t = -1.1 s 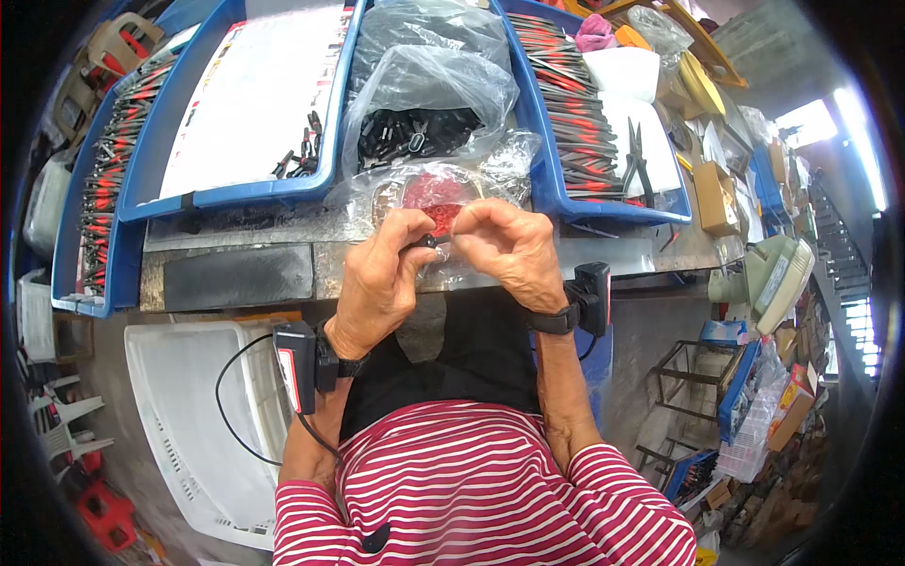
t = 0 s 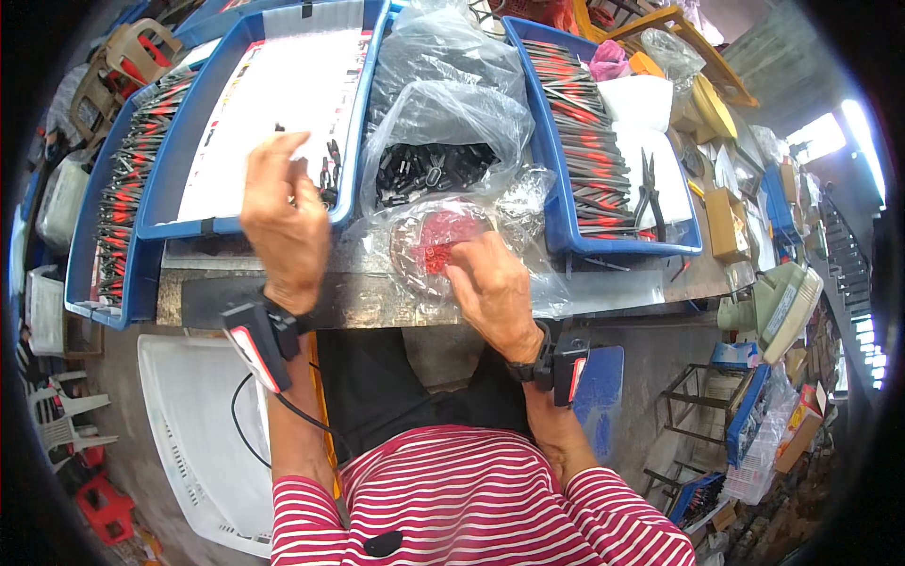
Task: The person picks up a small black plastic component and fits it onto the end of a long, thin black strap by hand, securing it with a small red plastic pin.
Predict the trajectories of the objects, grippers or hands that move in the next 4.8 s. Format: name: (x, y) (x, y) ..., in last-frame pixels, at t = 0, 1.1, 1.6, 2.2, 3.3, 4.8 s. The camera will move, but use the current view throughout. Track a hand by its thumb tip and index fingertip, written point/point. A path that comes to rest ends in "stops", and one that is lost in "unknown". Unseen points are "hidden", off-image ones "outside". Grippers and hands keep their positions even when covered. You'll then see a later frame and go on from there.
small black plastic component: hidden (419, 210) (434, 264) hidden hidden (436, 266)
left hand: (301, 165)/(307, 137) (428, 226)/(414, 205) (445, 271)/(443, 249) (449, 276)/(452, 254) (449, 281)/(455, 246) (429, 277)/(430, 250)
right hand: (460, 265)/(460, 256) (462, 255)/(464, 253) (472, 253)/(473, 249) (475, 250)/(472, 245) (472, 262)/(472, 251) (453, 281)/(455, 266)

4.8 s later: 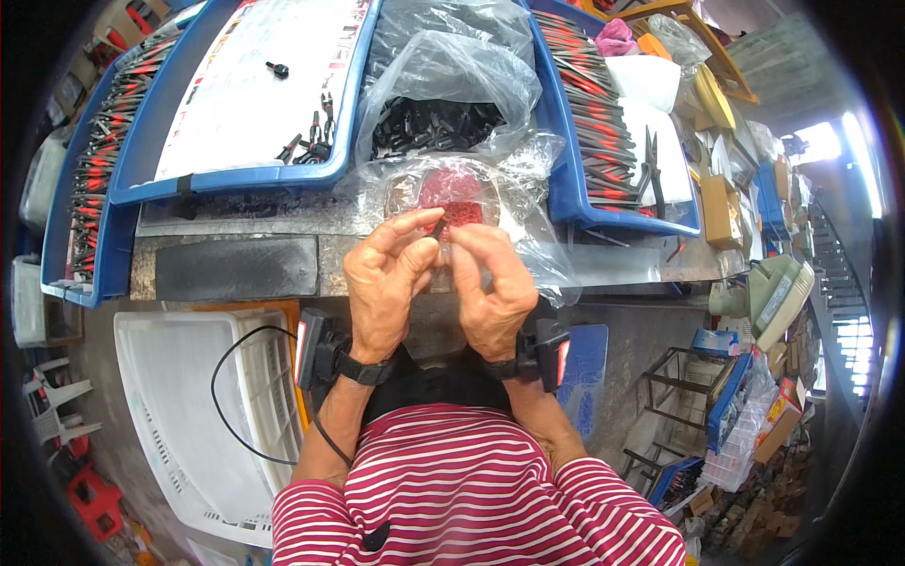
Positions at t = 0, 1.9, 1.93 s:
small black plastic component: (437, 229) (299, 130) (282, 115)
left hand: (429, 241)/(431, 211) (318, 145)/(320, 118) (296, 132)/(298, 107)
right hand: (455, 247)/(458, 230) (493, 226)/(489, 215) (488, 228)/(484, 217)

